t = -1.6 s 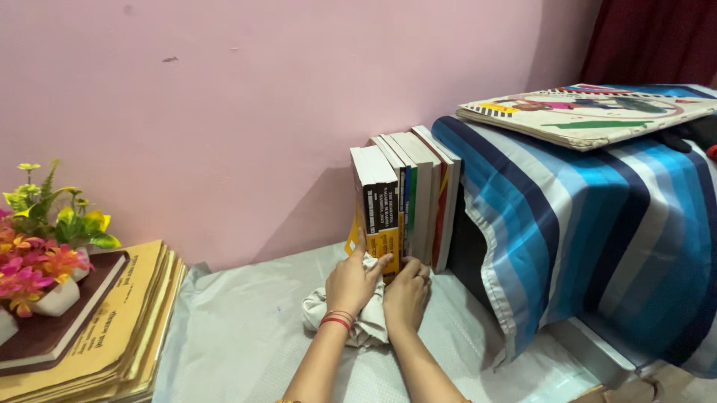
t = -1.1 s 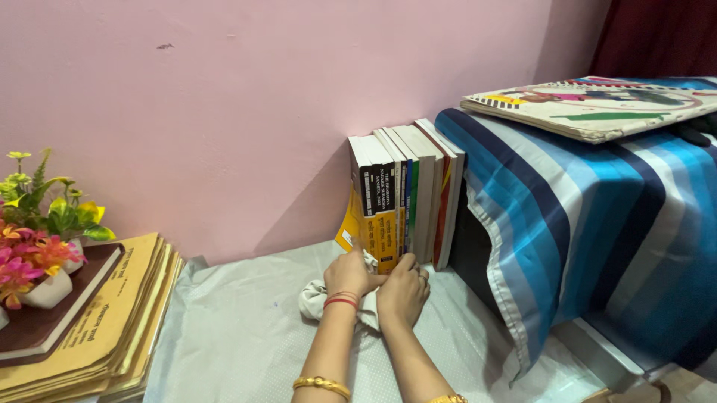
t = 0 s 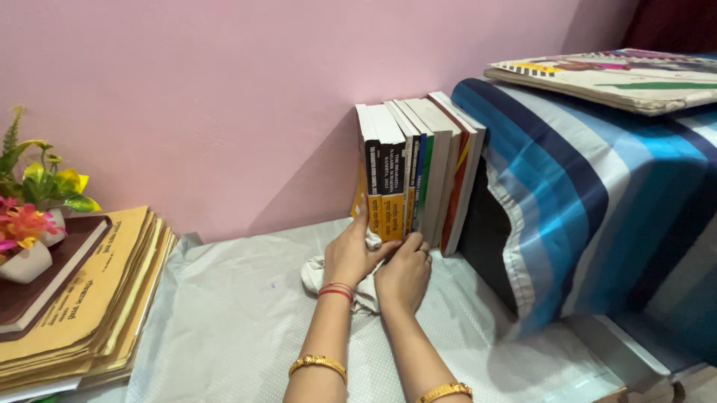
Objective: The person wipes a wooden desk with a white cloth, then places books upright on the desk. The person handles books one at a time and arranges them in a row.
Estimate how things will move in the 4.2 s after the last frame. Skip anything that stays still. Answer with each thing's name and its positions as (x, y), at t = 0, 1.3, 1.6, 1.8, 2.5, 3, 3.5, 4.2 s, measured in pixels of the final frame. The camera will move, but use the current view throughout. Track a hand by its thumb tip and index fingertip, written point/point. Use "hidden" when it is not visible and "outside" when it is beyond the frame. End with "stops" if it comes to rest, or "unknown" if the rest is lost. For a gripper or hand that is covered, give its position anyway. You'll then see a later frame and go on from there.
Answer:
white cloth: (336, 279) (328, 298) (339, 328) (360, 352) outside outside outside outside
left hand: (399, 244)/(360, 193) (381, 238)/(356, 211) (398, 256)/(374, 231) (426, 276)/(404, 258) outside outside outside outside
right hand: (395, 251)/(408, 243) (386, 270)/(413, 240) (390, 288)/(415, 260) (414, 303)/(429, 277) outside/(672, 390) outside outside outside

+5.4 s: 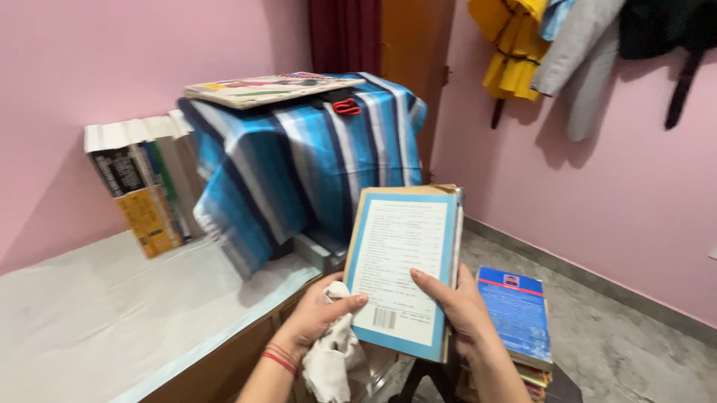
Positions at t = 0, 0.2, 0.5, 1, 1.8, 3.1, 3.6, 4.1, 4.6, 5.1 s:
white cloth: (333, 353) (271, 361) (148, 376) (23, 355) (34, 287) (45, 301) (41, 300) stops
light blue paperback: (402, 271) (344, 271) (220, 279) (48, 263) (67, 206) (74, 207) (76, 207) (68, 208) (53, 210) (43, 212)
book with black and white spine: (457, 252) (406, 247) (298, 242) (118, 236) (94, 199) (98, 203) (100, 201) (94, 202) (75, 203) (61, 203)
thin yellow book: hidden hidden hidden (134, 214) (110, 202) (114, 205) (112, 203) (110, 203) (94, 205) (90, 199)
left hand: (364, 299)/(367, 279) (302, 297)/(308, 280) (185, 293)/(197, 273) (37, 281)/(20, 264) (102, 241)/(60, 210) (112, 248)/(80, 230) (98, 239)/(79, 222) (100, 236)/(63, 219) (89, 232)/(56, 214) (75, 234)/(59, 226)
right hand: (416, 272)/(426, 260) (357, 278)/(381, 257) (230, 295)/(272, 258) (56, 285)/(106, 248) (104, 249)/(121, 232) (115, 260)/(127, 253) (106, 259)/(125, 253) (98, 256)/(125, 236) (100, 248)/(113, 231) (102, 233)/(110, 219)

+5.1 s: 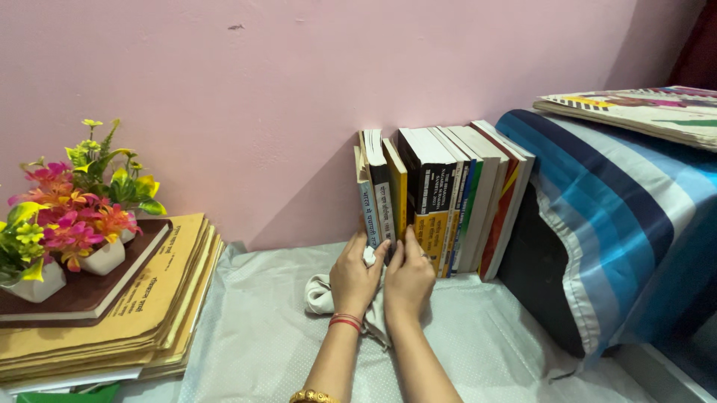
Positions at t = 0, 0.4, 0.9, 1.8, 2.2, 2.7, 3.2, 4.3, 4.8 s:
white cloth: (342, 300) (348, 301) (358, 307) (354, 314) (359, 326) (360, 312) (365, 318) (363, 310) (353, 284)
light blue paperback: (365, 207) (367, 207) (393, 210) (392, 210) (392, 210) (398, 208) stops
book with black and white spine: (382, 201) (384, 201) (408, 201) (407, 206) (408, 205) (406, 206) (413, 209) (417, 203) (417, 203)
thin yellow book: (399, 201) (404, 205) (445, 214) (380, 212) (380, 214) (379, 210) (386, 212) (383, 211) (378, 205)
left hand: (387, 242)/(371, 225) (388, 242)/(368, 218) (390, 245)/(381, 219) (391, 258)/(371, 224) (396, 273)/(369, 228) (393, 272)/(373, 224) (390, 276)/(377, 227) (391, 277)/(379, 239) (368, 242)/(368, 225)
right hand: (401, 243)/(410, 228) (410, 239)/(419, 235) (409, 255)/(414, 247) (368, 251)/(413, 246) (381, 277)/(412, 252) (403, 274)/(414, 269) (392, 268)/(426, 256) (392, 261)/(438, 243) (380, 260)/(451, 233)

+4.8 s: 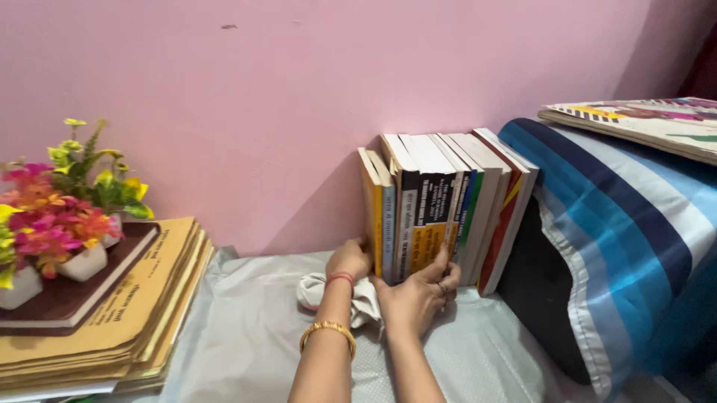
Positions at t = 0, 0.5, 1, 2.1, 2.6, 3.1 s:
white cloth: (347, 299) (340, 302) (349, 315) (344, 361) outside outside
left hand: (365, 254)/(365, 237) (355, 242)/(356, 227) (364, 246)/(366, 212) (348, 271)/(341, 246) (2, 348)/outside outside
right hand: (375, 276)/(451, 249) (373, 270)/(453, 246) (380, 274)/(439, 246) (383, 267)/(454, 248) (381, 275)/(435, 244) (381, 290)/(380, 262)

